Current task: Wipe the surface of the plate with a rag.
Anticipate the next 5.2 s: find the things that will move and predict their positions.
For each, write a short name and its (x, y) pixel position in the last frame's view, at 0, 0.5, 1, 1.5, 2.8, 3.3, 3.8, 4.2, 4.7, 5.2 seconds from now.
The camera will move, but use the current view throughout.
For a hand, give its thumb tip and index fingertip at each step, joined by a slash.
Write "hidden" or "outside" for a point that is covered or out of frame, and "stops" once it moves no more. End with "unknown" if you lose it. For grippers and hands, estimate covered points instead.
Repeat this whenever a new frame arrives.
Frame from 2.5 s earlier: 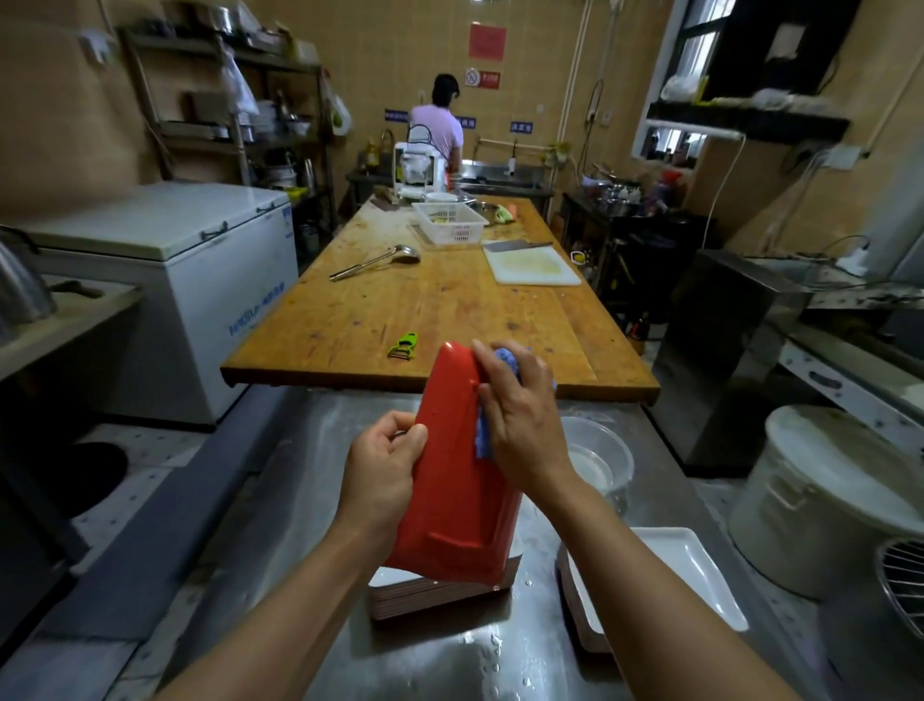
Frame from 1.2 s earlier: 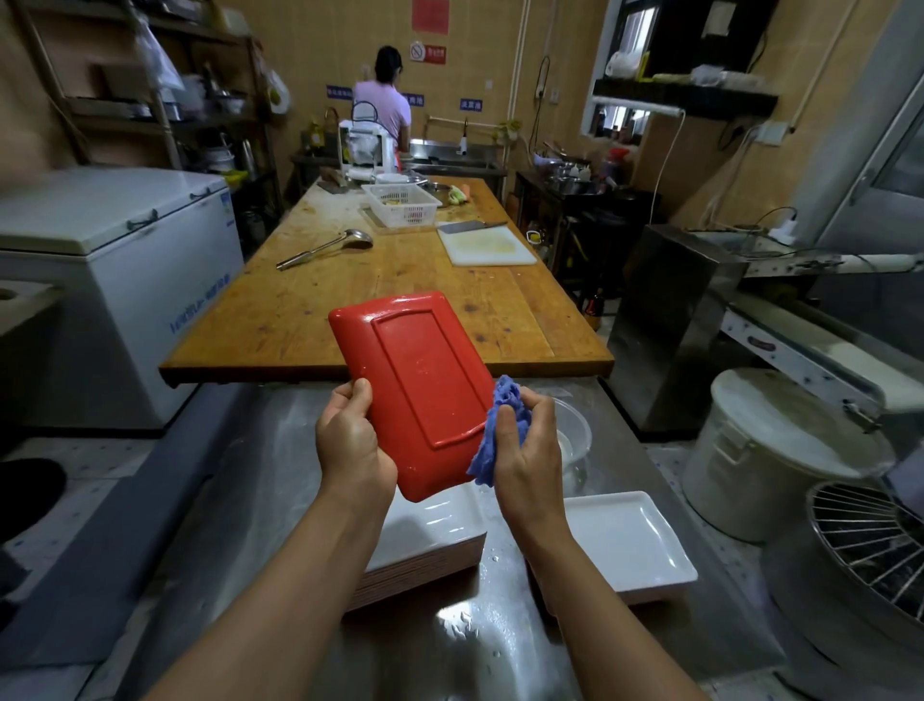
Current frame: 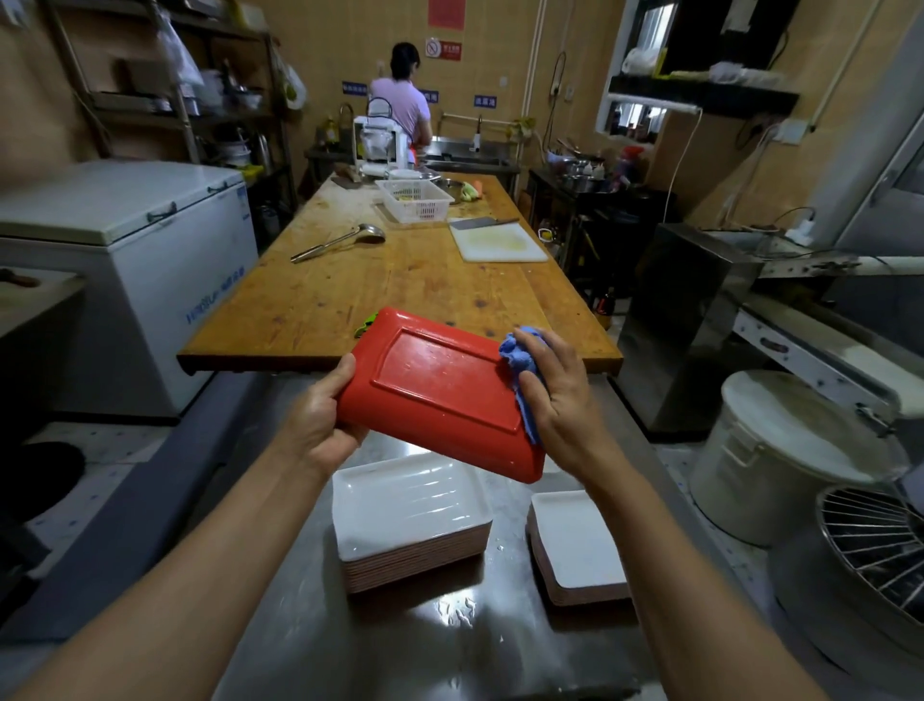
blue rag: (520, 369) (493, 398) (439, 345) (530, 376) (702, 538) (667, 575) (626, 585) (617, 591) (505, 493) (457, 495)
red and white rectangular plate: (445, 392) (462, 386) (472, 392) (480, 417) (608, 484) (621, 519) (620, 534) stops
left hand: (359, 353)/(376, 353) (383, 364)/(406, 365) (405, 369)/(430, 357) (415, 396)/(437, 391) (588, 515)/(595, 502) (540, 525)/(560, 489) (475, 520)/(483, 487) (443, 537)/(453, 505) (373, 522)/(365, 479) (335, 536)/(336, 498)
right hand: (523, 368)/(516, 330) (477, 444)/(468, 382) (421, 361)/(412, 316) (520, 381)/(518, 349) (665, 474)/(671, 507) (650, 555)/(653, 536) (625, 577)/(639, 556) (608, 564)/(619, 563) (506, 490)/(513, 480) (468, 497)/(464, 487)

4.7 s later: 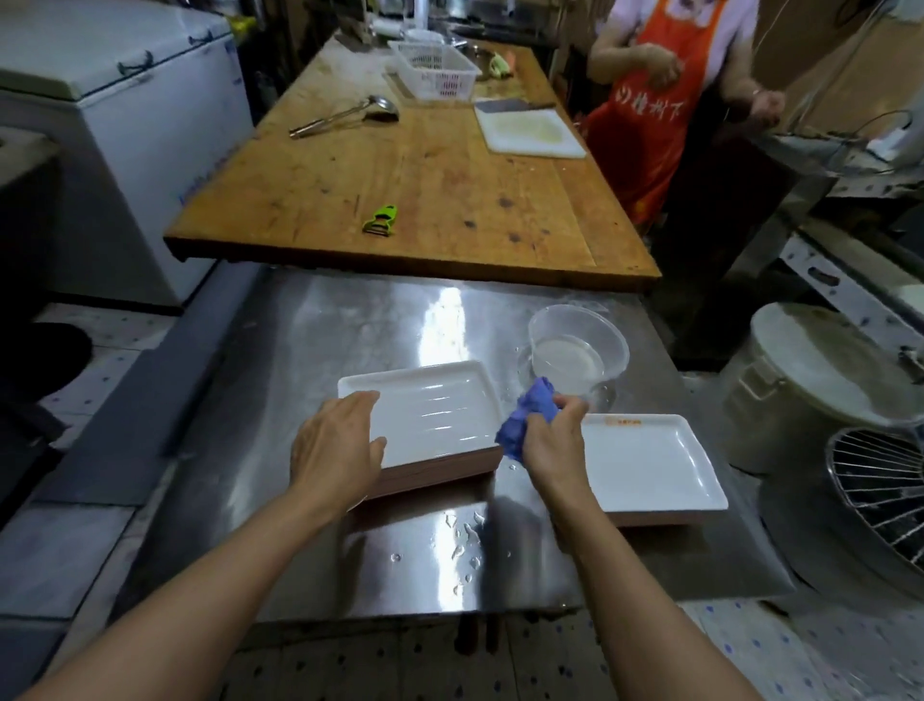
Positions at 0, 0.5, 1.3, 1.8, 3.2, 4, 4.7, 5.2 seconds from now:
blue rag: (527, 416) (471, 413) (352, 395) (366, 448) (423, 436) (525, 425) (542, 418) (548, 385)
red and white rectangular plate: (422, 415) (422, 415) (422, 415) (422, 415) (422, 415) (422, 415) (422, 415) (433, 374)
left hand: (379, 436)/(371, 390) (338, 446)/(339, 406) (348, 443)/(345, 401) (331, 450)/(352, 390) (337, 439)/(331, 409) (416, 460)/(418, 460) (427, 447)/(425, 451) (424, 371)/(413, 366)
right hand: (529, 413)/(538, 404) (483, 415)/(478, 405) (355, 408)/(346, 383) (385, 454)/(353, 445) (433, 444)/(418, 424) (548, 441)/(535, 428) (557, 429)/(535, 416) (568, 389)/(547, 375)

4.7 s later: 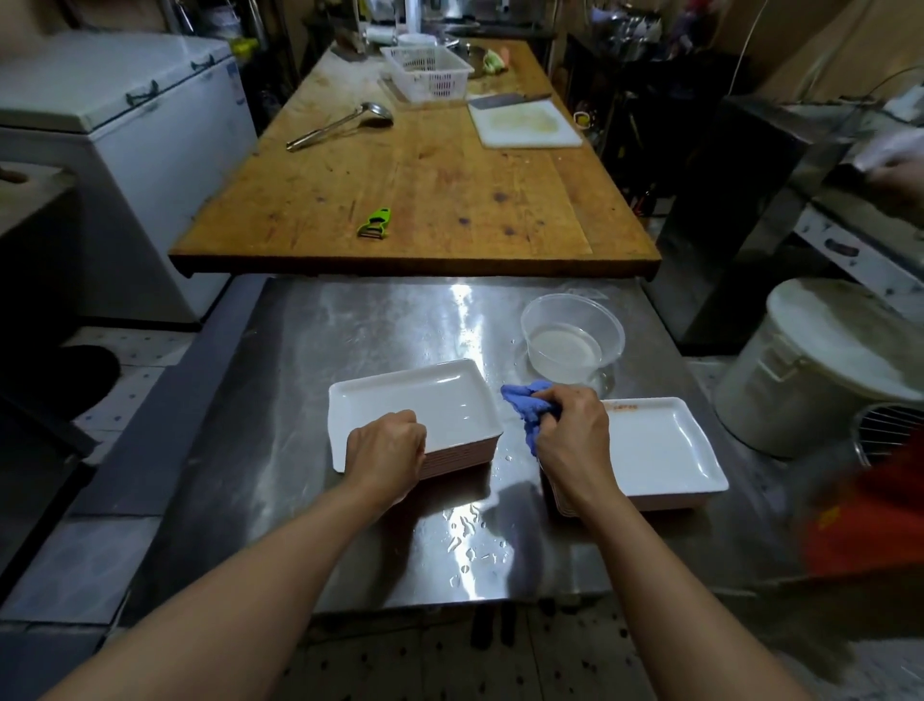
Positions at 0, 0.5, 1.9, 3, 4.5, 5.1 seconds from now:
blue rag: (528, 406) (530, 372) (489, 248) (579, 270) (422, 248) (538, 297)
red and white rectangular plate: (414, 413) (417, 367) (441, 314) (472, 281) (466, 274) (459, 312)
left hand: (418, 441)/(417, 445) (407, 365)/(396, 361) (379, 288)/(387, 279) (368, 187)/(397, 223) (408, 258)/(438, 253) (406, 298)/(432, 297)
right hand: (544, 416)/(522, 404) (550, 375)/(529, 362) (491, 241)/(511, 190) (567, 267)/(555, 210) (415, 253)/(409, 192) (538, 286)/(536, 254)

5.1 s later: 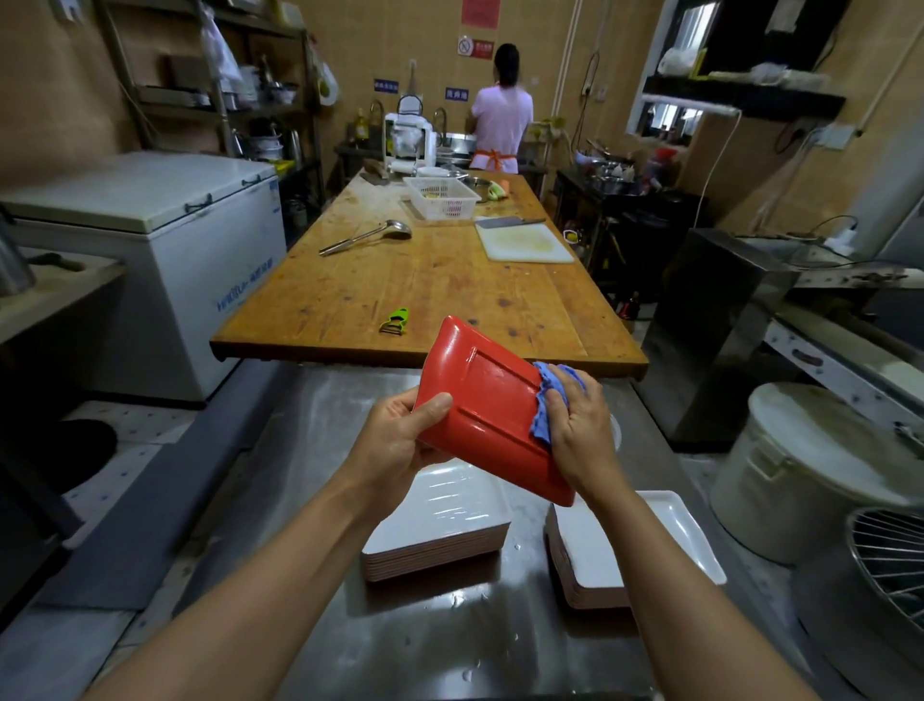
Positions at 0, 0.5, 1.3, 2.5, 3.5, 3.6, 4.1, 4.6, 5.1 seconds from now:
blue rag: (550, 397) (600, 460) (738, 593) (649, 611) (461, 500) (463, 494) (407, 478) (373, 496) (388, 530)
red and white rectangular plate: (494, 409) (516, 406) (645, 508) (634, 537) (649, 538) stops
left hand: (456, 397)/(473, 396) (475, 411)/(486, 400) (591, 512)/(603, 508) (483, 515)/(494, 471) (365, 526)/(361, 493) (365, 524)/(362, 492) (369, 525)/(360, 482) (368, 526)/(364, 489) (359, 514)/(365, 496)
right hand: (551, 389)/(548, 362) (601, 445)/(589, 439) (703, 532)/(704, 544) (650, 562)/(643, 574) (477, 501)/(469, 484) (478, 490)/(472, 482) (416, 465)/(415, 465) (384, 501)/(368, 483) (394, 549)/(373, 529)

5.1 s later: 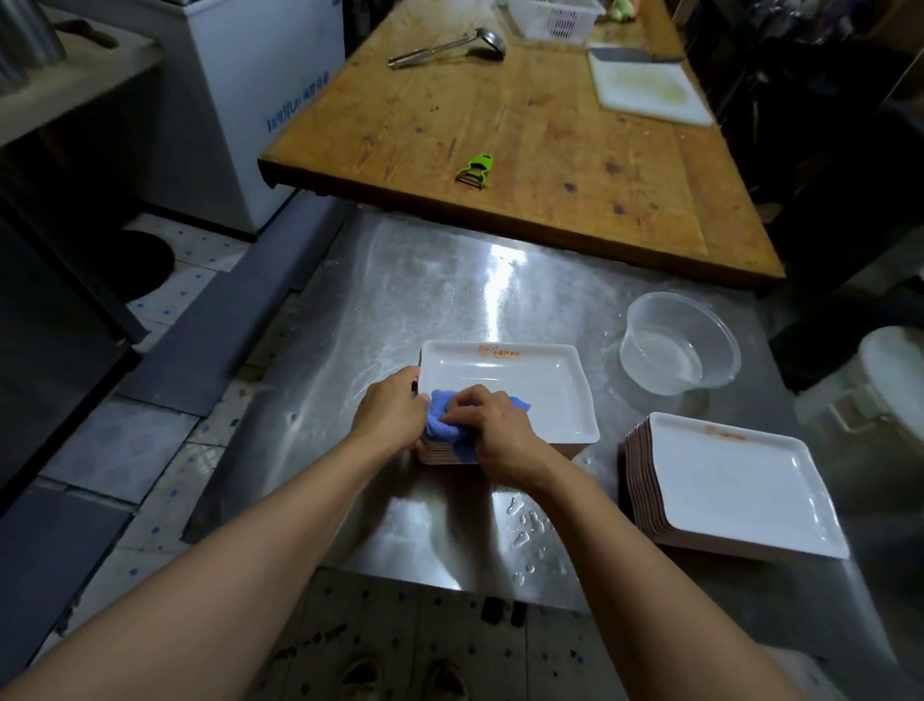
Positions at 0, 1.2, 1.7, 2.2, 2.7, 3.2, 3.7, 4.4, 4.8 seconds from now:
blue rag: (453, 421) (480, 420) (583, 416) (651, 429) (688, 389) (728, 203) (711, 185) (719, 312) (851, 331)
red and white rectangular plate: (507, 392) (507, 392) (507, 392) (507, 392) (571, 378) (622, 340) (624, 336) (638, 238) (711, 268)
left hand: (423, 397)/(429, 377) (418, 404)/(411, 374) (460, 401)/(444, 363) (522, 424)/(513, 430) (567, 366)/(556, 369) (588, 277)/(601, 299) (586, 258)/(605, 286) (572, 178)/(584, 196) (620, 128)/(658, 156)
right hand: (458, 442)/(435, 415) (492, 434)/(472, 404) (605, 427)/(593, 400) (672, 444)/(648, 430) (712, 403)/(687, 380) (754, 229)/(747, 155) (718, 185)/(716, 124) (723, 301)/(770, 235) (814, 309)/(870, 254)

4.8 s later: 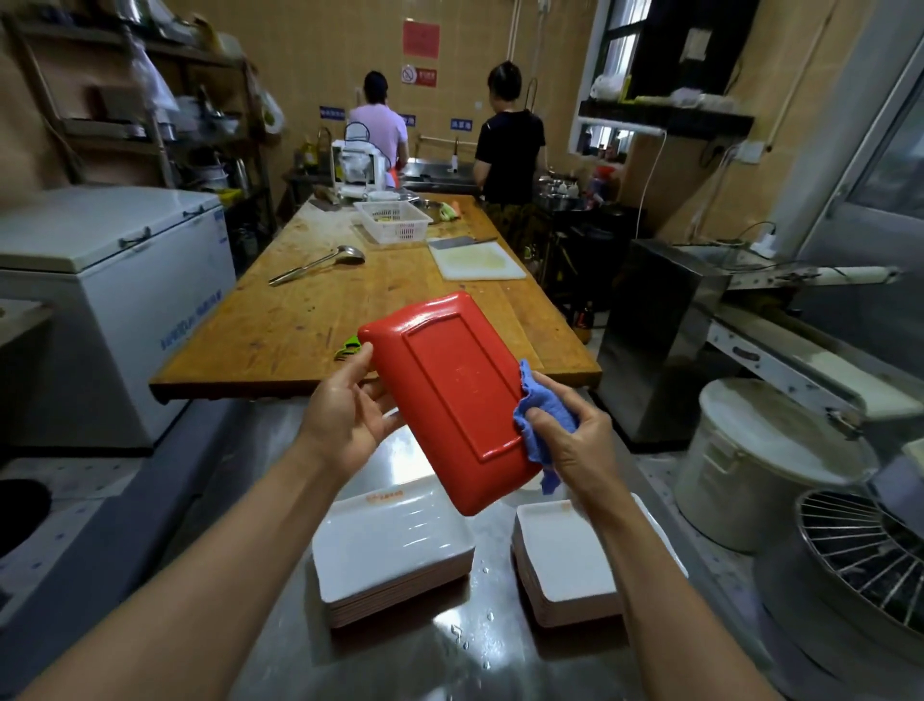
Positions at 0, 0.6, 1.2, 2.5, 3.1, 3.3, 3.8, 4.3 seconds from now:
blue rag: (540, 416) (549, 379) (496, 408) (555, 436) (639, 508) (675, 550) (667, 617) (619, 637)
red and white rectangular plate: (456, 400) (475, 396) (470, 382) (483, 441) (535, 442) (581, 485) (605, 531) (609, 548)
left hand: (375, 341)/(401, 350) (400, 350)/(412, 350) (400, 366)/(422, 363) (427, 430)/(447, 417) (515, 466)/(526, 464) (558, 512)/(557, 510) (527, 539)/(551, 513) (467, 538)/(476, 513)
right hand: (521, 408)/(527, 374) (544, 379)/(537, 344) (472, 437)/(480, 381) (565, 423)/(555, 417) (632, 446)/(617, 471) (641, 466)/(611, 504) (642, 561)/(641, 567) (623, 584)/(621, 597)

